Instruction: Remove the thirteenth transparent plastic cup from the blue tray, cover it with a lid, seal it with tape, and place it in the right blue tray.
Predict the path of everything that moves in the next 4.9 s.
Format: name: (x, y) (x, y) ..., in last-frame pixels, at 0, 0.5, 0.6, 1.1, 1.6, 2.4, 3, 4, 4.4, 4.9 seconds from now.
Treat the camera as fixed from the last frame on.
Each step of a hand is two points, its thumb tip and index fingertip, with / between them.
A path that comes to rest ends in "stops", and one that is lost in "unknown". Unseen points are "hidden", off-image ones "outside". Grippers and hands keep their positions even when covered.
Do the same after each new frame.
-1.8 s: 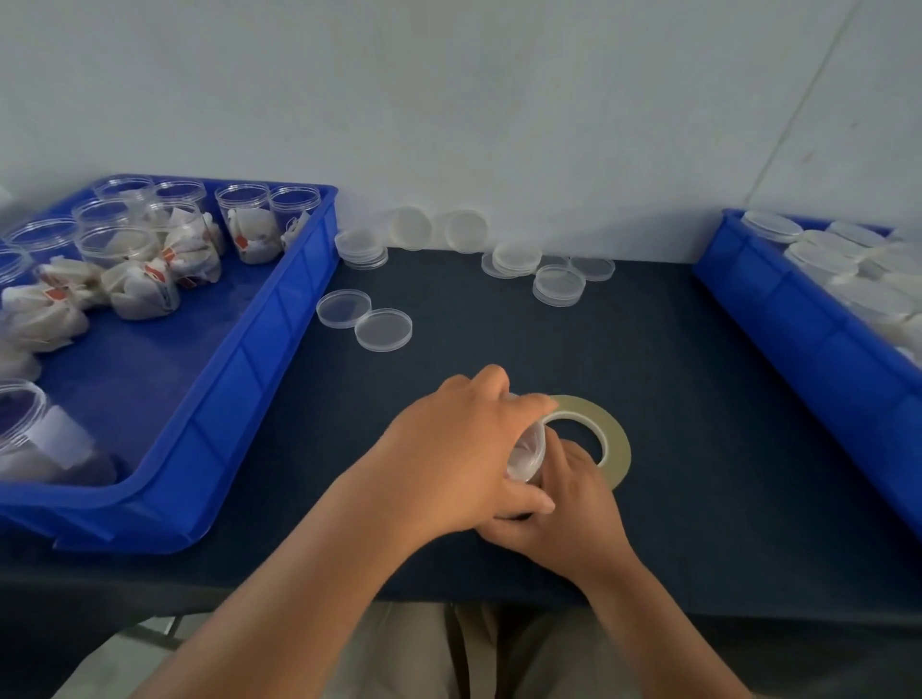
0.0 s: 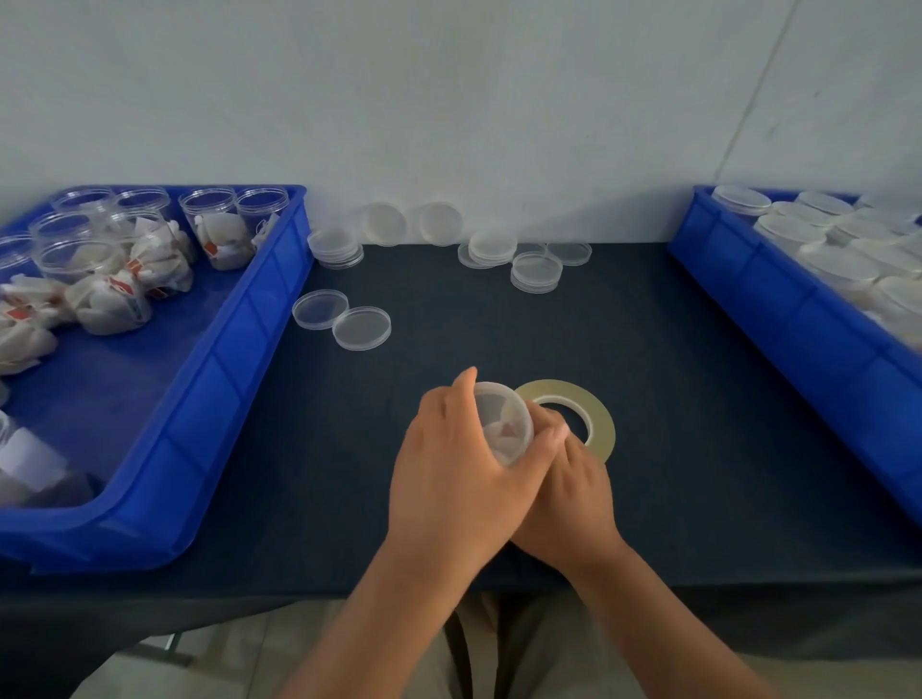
clear plastic cup with tea bags: hidden hidden hidden (441, 461) (443, 441) (433, 442) (433, 442) (446, 467) stops
translucent round lid: (490, 422) (502, 426) (503, 426) (438, 421) (443, 393) (440, 392) (440, 392) (457, 391) stops
yellowish tape roll: (562, 424) (562, 424) (562, 424) (562, 424) (566, 438) (539, 458) (540, 437) (533, 450) stops
left hand: (564, 432)/(477, 359) (552, 445)/(512, 382) (557, 450)/(519, 375) (488, 457)/(418, 368) (477, 433)/(434, 354) (503, 449)/(501, 441) (444, 434)/(411, 379) (502, 434)/(444, 367) (492, 414)/(438, 352) (492, 420)/(441, 361)

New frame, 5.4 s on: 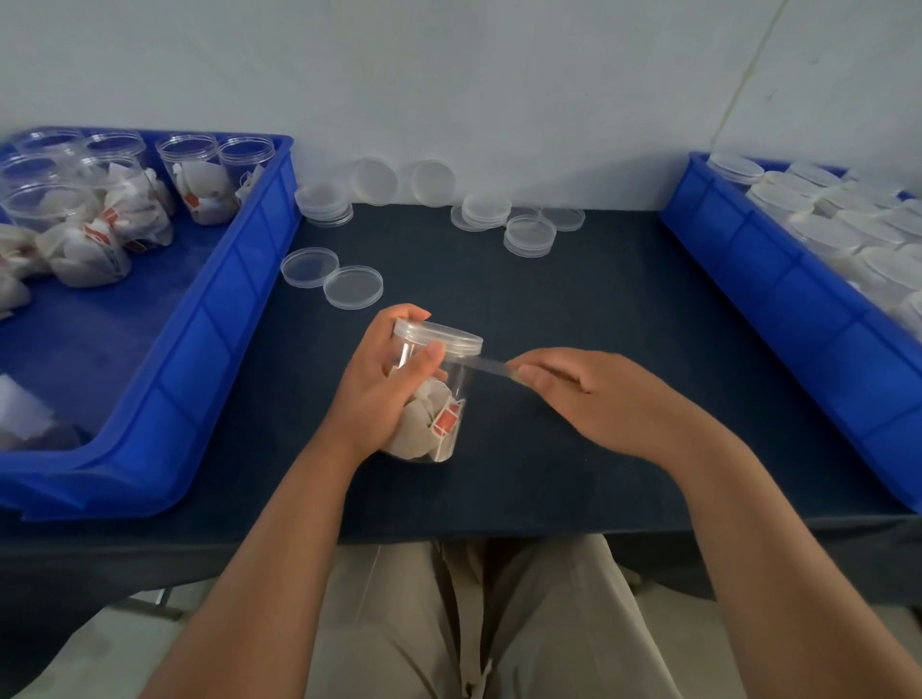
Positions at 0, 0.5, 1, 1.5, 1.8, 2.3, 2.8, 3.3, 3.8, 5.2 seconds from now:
clear plastic cup with tea bags: (429, 401) (425, 420) (455, 423) (430, 419) (421, 425) (421, 424) (428, 425) (425, 416) (423, 407) (430, 399)
translucent round lid: (438, 337) (444, 356) (463, 356) (438, 353) (439, 358) (443, 361) (451, 360) (445, 352) (436, 343) (435, 335)
yellowish tape roll: (547, 378) (521, 376) (537, 382) (517, 396) (526, 384) (517, 377) (532, 381) (514, 378) (501, 381) hidden
left hand: (437, 346)/(430, 321) (433, 347)/(440, 314) (429, 353)/(440, 322) (446, 341)/(432, 324) (427, 342)/(426, 310) (404, 342)/(435, 350) (423, 340)/(446, 348) (409, 335)/(411, 315) (458, 340)/(420, 313) (441, 322)/(422, 311)
right hand: (524, 364)/(503, 362) (495, 365)/(480, 343) (507, 365)/(499, 350) (512, 385)/(495, 343) (522, 375)/(497, 342) (491, 372)/(474, 335) (511, 370)/(500, 337) (488, 364)/(480, 344) (491, 374)/(483, 346) (476, 374)/(487, 319)

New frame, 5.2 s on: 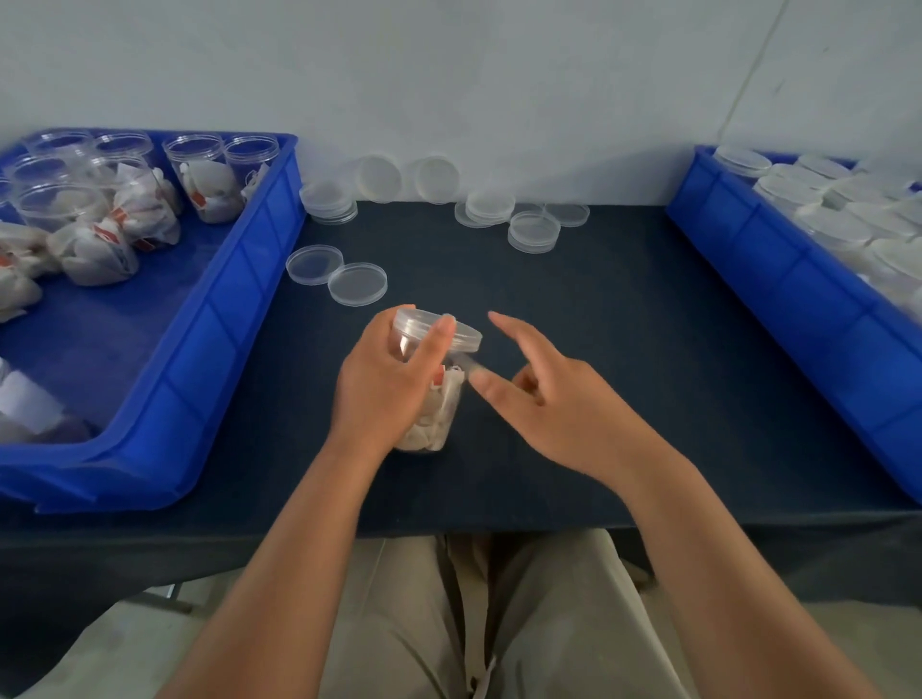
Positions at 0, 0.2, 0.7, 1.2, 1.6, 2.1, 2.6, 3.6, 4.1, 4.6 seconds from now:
clear plastic cup with tea bags: (431, 392) (425, 388) (430, 395) (429, 399) (419, 408) (433, 410) (431, 407) (450, 416) stops
translucent round lid: (438, 330) (439, 330) (448, 336) (444, 340) (449, 352) (441, 344) (440, 342) (447, 349) (452, 347) (457, 351)
yellowish tape roll: hidden (513, 376) (503, 355) (509, 361) (513, 365) (514, 381) (509, 375) (582, 373) stops
left hand: (444, 317)/(425, 306) (432, 313)/(436, 313) (407, 309)/(430, 305) (461, 332)/(427, 305) (418, 329)/(443, 325) (492, 368)/(432, 319) (472, 354)/(429, 312) (467, 361)/(440, 327) (452, 343)/(445, 329) (423, 335)/(449, 330)
right hand: (479, 368)/(489, 314) (510, 368)/(496, 329) (482, 352)/(472, 324) (486, 361)/(497, 310) (499, 367)/(482, 336) (488, 371)/(482, 337) (505, 381)/(478, 385) (529, 383)/(529, 348) (474, 345)/(469, 309) (496, 343)/(469, 325)

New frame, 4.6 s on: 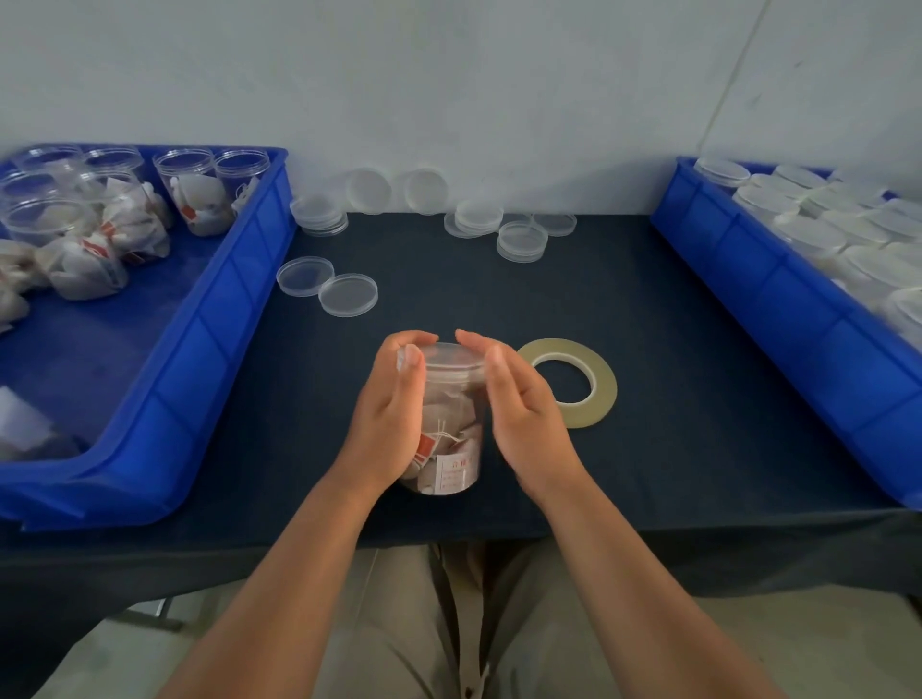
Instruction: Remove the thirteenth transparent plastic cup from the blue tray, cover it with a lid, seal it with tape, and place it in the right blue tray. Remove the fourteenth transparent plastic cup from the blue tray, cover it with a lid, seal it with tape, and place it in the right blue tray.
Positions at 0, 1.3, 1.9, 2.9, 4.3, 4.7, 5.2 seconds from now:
clear plastic cup with tea bags: (445, 427) outside outside (907, 321) hidden hidden hidden
translucent round lid: (445, 360) outside outside hidden hidden hidden hidden
clear plastic cup with tea bags: (22, 427) (22, 427) (22, 427) (22, 427) (22, 427) (22, 427) (63, 411)
left hand: (412, 345)/(437, 340) (389, 375)/(442, 403) (423, 385)/(457, 404) (442, 401)/(465, 411) (254, 288)/(284, 295) (148, 359)/(108, 342) (76, 412)/(23, 326)
right hand: (484, 352)/(457, 335) outside outside (878, 338)/outside (445, 439)/(475, 462) stops

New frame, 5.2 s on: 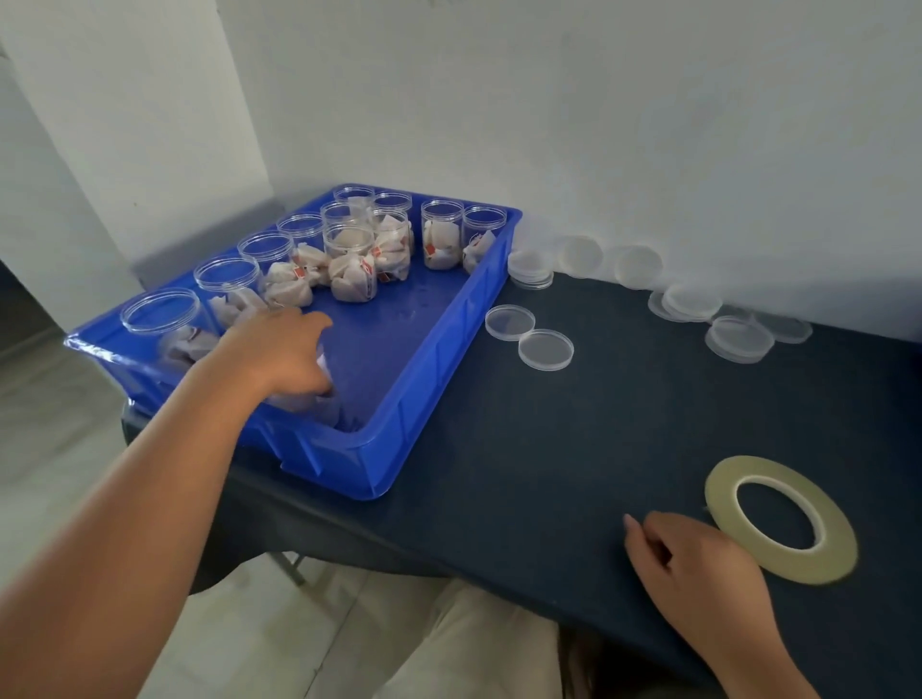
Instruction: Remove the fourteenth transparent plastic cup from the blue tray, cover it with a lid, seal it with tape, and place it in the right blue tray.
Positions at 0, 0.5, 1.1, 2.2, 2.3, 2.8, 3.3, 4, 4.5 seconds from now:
clear plastic cup with tea bags: (300, 378) (401, 256) (682, 483) (668, 483) (668, 483) (676, 485) (706, 504) (675, 492) (700, 505)
translucent round lid: (545, 349) (545, 349) (545, 349) (537, 426) (542, 427) (677, 452) (695, 467) (690, 468) (696, 482)
left hand: (342, 393)/(327, 318) (433, 292)/(411, 196) (726, 506)/(721, 410) (585, 457)/(537, 397) (586, 456)/(537, 397) (711, 523)/(700, 400) (777, 580)/(741, 447) (691, 544)/(698, 415) (757, 529)/(730, 487)
right hand: (626, 535)/(667, 569) (627, 530)/(667, 572) (614, 539)/(684, 445) (615, 537)/(683, 450) (615, 537)/(681, 450) (614, 528)/(676, 453) (622, 524)/(669, 471) (626, 527)/(670, 466) (622, 533)/(664, 471)

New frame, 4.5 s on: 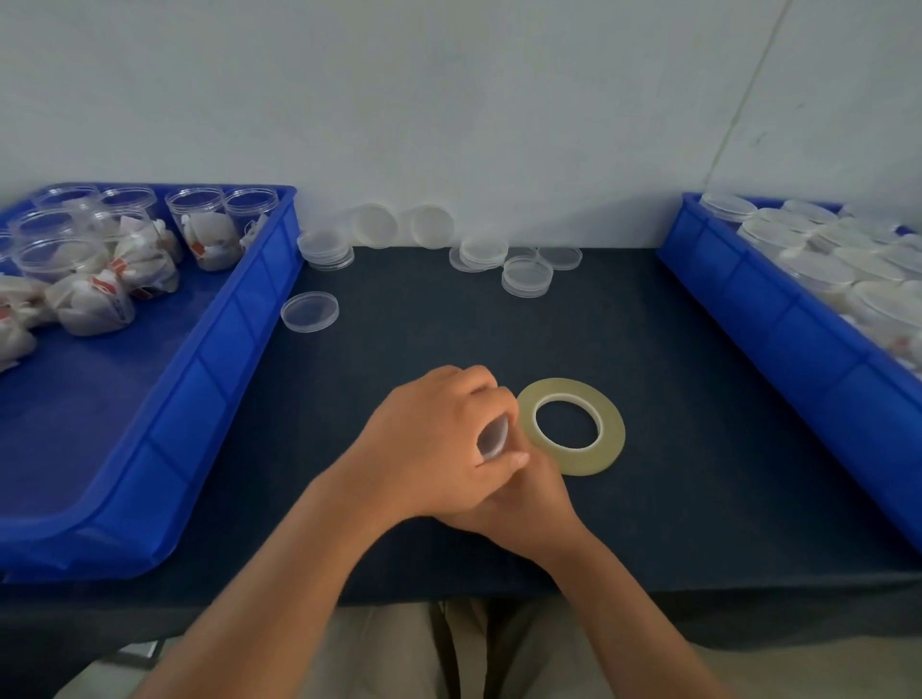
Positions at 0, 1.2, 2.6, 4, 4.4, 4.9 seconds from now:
yellowish tape roll: (569, 425) (569, 425) (566, 465) (525, 470) (516, 464) (533, 436)
clear plastic cup with tea bags: (487, 444) (452, 463) (441, 441) (443, 468) (435, 464) (414, 474)
translucent round lid: (475, 425) (451, 433) (439, 409) (456, 405) (445, 402) (429, 407)
left hand: (527, 450)/(509, 418) (505, 483)/(438, 360) (492, 477)/(488, 477) (498, 439)/(441, 370) (466, 420)/(437, 366) (410, 401)/(426, 374)
right hand: (434, 494)/(459, 422) (481, 496)/(514, 380) (524, 494)/(528, 427) (505, 423)/(491, 439) (487, 427)/(473, 433) (507, 432)/(491, 411)

